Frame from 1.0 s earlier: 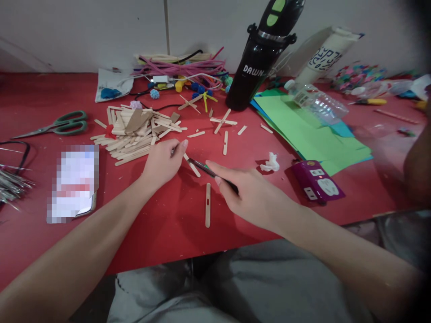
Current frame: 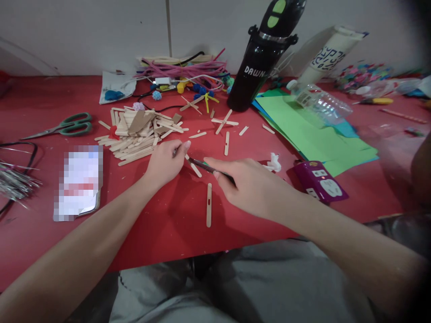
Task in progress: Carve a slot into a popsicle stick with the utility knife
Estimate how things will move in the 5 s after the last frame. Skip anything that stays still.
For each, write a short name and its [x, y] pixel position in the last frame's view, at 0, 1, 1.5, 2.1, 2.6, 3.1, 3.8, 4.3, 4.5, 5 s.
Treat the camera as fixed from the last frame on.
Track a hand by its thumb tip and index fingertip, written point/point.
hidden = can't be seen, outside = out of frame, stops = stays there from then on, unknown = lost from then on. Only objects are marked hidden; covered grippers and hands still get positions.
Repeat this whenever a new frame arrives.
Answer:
green and black utility knife: [212, 170] [218, 161] [180, 141] hidden hidden [182, 162] [182, 163] [180, 166] stops
wooden popsicle stick: [191, 163] [194, 133] [169, 98] [210, 142] [211, 167] [206, 170] [210, 156] stops
crumpled white tissue: hidden [181, 157] [156, 142] [165, 162] [177, 163] [181, 144] hidden hidden hidden hidden
left hand: [189, 143]/[175, 157] [196, 150]/[186, 162] [158, 114]/[161, 131] [185, 141]/[171, 161] [204, 162]/[191, 174] [189, 167]/[190, 162] [199, 166]/[184, 169] [199, 167]/[180, 177] stops
right hand: [220, 175]/[202, 162] [218, 162]/[218, 170] [212, 172]/[209, 167] [236, 157]/[226, 158] [222, 167]/[222, 173] [222, 167]/[222, 173] [221, 165]/[219, 168] [220, 170]/[216, 170] stops

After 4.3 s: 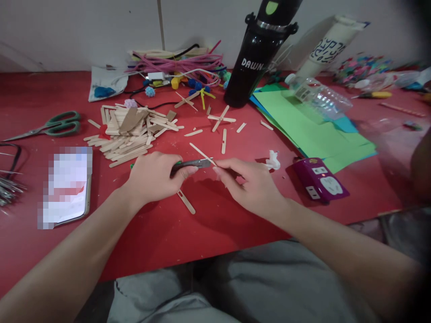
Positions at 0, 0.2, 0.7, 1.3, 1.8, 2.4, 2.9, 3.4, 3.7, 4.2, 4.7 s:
green and black utility knife: [175, 167] [176, 168] [176, 168] [177, 166] [177, 167] [170, 155] [177, 156] [177, 151] [188, 160] [202, 172] [220, 156]
wooden popsicle stick: [205, 156] [204, 157] [205, 156] [206, 155] [206, 155] [214, 154] [207, 166] [202, 153] [203, 159] hidden hidden
left hand: [195, 167]/[175, 177] [195, 168]/[174, 179] [195, 166]/[175, 178] [199, 164]/[176, 178] [199, 165]/[177, 179] [190, 151]/[171, 169] [201, 164]/[191, 168] [195, 157]/[178, 172] [198, 167]/[182, 175] [201, 179]/[193, 184] [193, 179]/[187, 182]
right hand: [217, 171]/[213, 170] [217, 172]/[211, 171] [218, 170]/[211, 171] [224, 159]/[219, 165] [230, 159]/[217, 162] [226, 157]/[227, 164] [216, 163]/[217, 172] [216, 155]/[217, 162] [203, 176]/[204, 176] [202, 175]/[206, 181] [221, 156]/[225, 166]

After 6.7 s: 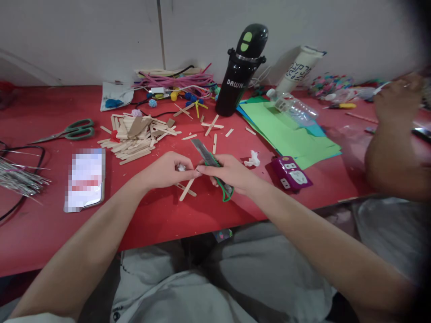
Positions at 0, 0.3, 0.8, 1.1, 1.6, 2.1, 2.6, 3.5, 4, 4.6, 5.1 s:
green and black utility knife: [213, 167] [224, 160] [224, 158] [219, 161] [207, 163] [203, 165] [213, 165] stops
wooden popsicle stick: [188, 187] [201, 162] [201, 157] [192, 145] [183, 140] [185, 139] [192, 139] [206, 154] [208, 157] [196, 168] [197, 172]
crumpled white tissue: [181, 168] [180, 164] hidden hidden hidden [173, 158] [177, 161] [184, 175] [181, 174] [180, 177] hidden
left hand: [201, 175]/[191, 180] [198, 172]/[192, 175] [196, 162]/[190, 167] [181, 149]/[178, 156] [174, 144]/[171, 153] [176, 145]/[177, 153] [182, 148]/[182, 156] [197, 159]/[190, 171] [196, 161]/[185, 173] [197, 163]/[185, 178] [197, 169]/[183, 180]
right hand: [196, 169]/[199, 170] [209, 152]/[211, 157] [213, 150]/[215, 155] [208, 161]/[209, 155] [203, 167]/[200, 146] [200, 171]/[195, 148] [208, 154]/[209, 142] [198, 160]/[199, 164] [198, 160]/[200, 169] [193, 172]/[193, 177] [193, 176]/[197, 184]

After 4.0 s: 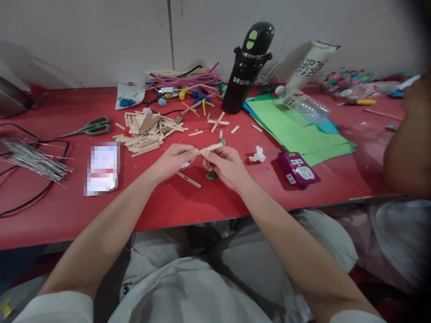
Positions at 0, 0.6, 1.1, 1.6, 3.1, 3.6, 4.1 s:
green and black utility knife: [216, 160] [216, 160] [216, 160] [216, 160] [217, 154] [208, 150] [203, 152]
wooden popsicle stick: [211, 148] [199, 159] [200, 163] [200, 163] [190, 136] [181, 133] [183, 134]
crumpled white tissue: [185, 164] [184, 167] hidden hidden [174, 152] [173, 150] hidden
left hand: [200, 152]/[189, 164] [201, 154]/[189, 168] [200, 161]/[187, 170] [200, 160]/[187, 171] [180, 135]/[177, 148] [174, 138]/[176, 147] [177, 140]/[177, 149]
right hand: [201, 151]/[204, 160] [196, 161]/[196, 168] [197, 167]/[200, 175] [202, 167]/[201, 175] [219, 166]/[221, 158] [207, 155]/[207, 157] [204, 158]/[201, 161]

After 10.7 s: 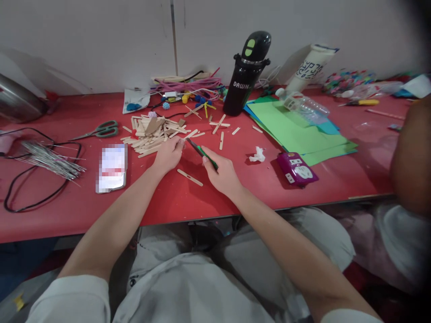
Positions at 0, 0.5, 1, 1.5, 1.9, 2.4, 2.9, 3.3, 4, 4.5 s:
wooden popsicle stick: [190, 135] [189, 135] [189, 135] [190, 137] [184, 132] [189, 136] [190, 136] [189, 137] [182, 129] [187, 134]
right hand: [205, 159]/[200, 146] [205, 159]/[199, 147] [204, 159]/[199, 147] [204, 159]/[197, 148] [202, 160]/[195, 150] [204, 158]/[198, 146] [204, 158]/[197, 147] [203, 159]/[196, 148] [200, 160]/[193, 151] [203, 157]/[197, 146]

